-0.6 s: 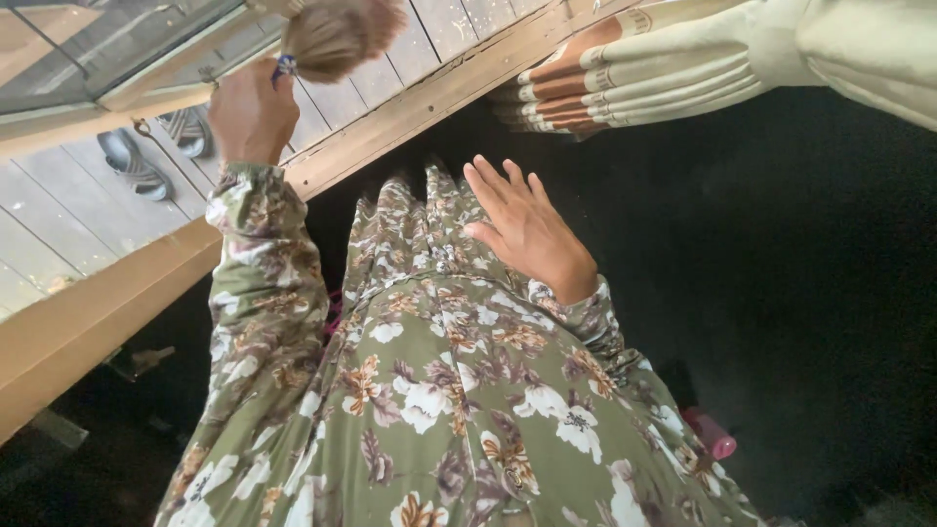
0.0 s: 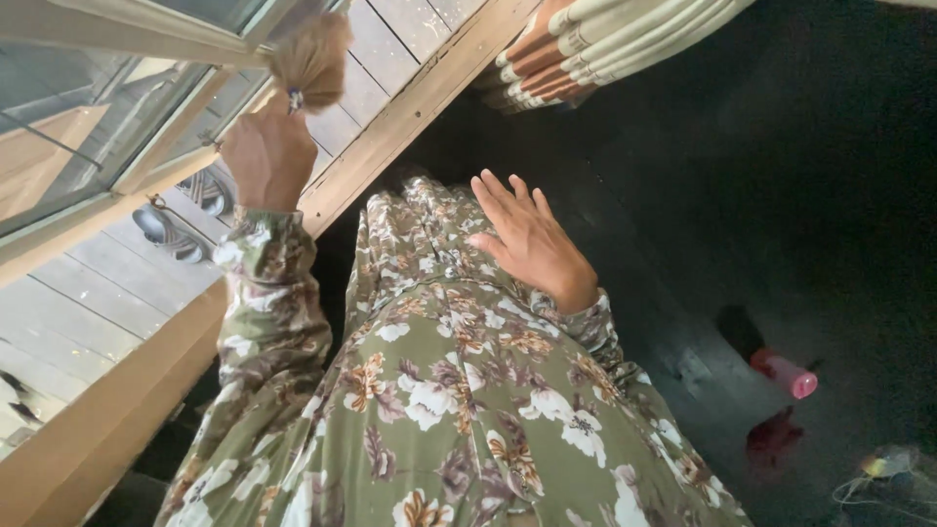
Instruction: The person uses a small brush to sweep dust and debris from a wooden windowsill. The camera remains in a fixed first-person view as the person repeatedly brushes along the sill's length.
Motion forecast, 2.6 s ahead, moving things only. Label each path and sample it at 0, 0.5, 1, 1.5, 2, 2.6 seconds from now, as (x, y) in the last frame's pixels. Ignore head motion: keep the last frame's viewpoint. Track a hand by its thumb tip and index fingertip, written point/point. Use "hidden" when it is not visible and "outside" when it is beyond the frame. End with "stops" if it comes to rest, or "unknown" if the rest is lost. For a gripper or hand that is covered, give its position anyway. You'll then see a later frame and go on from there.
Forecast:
brown feather duster with blue handle: (307, 70) (329, 15) (392, 9) outside (437, 106) (460, 129)
left hand: (295, 115)/(286, 114) (315, 53)/(319, 43) (366, 35)/(375, 43) (358, 33)/(364, 42) (409, 160)/(405, 152) (393, 261)/(363, 175)
right hand: (473, 239)/(476, 181) (471, 246)/(474, 192) (484, 267)/(495, 212) (485, 268)/(496, 212) (455, 214)/(466, 175) (450, 192)/(468, 164)

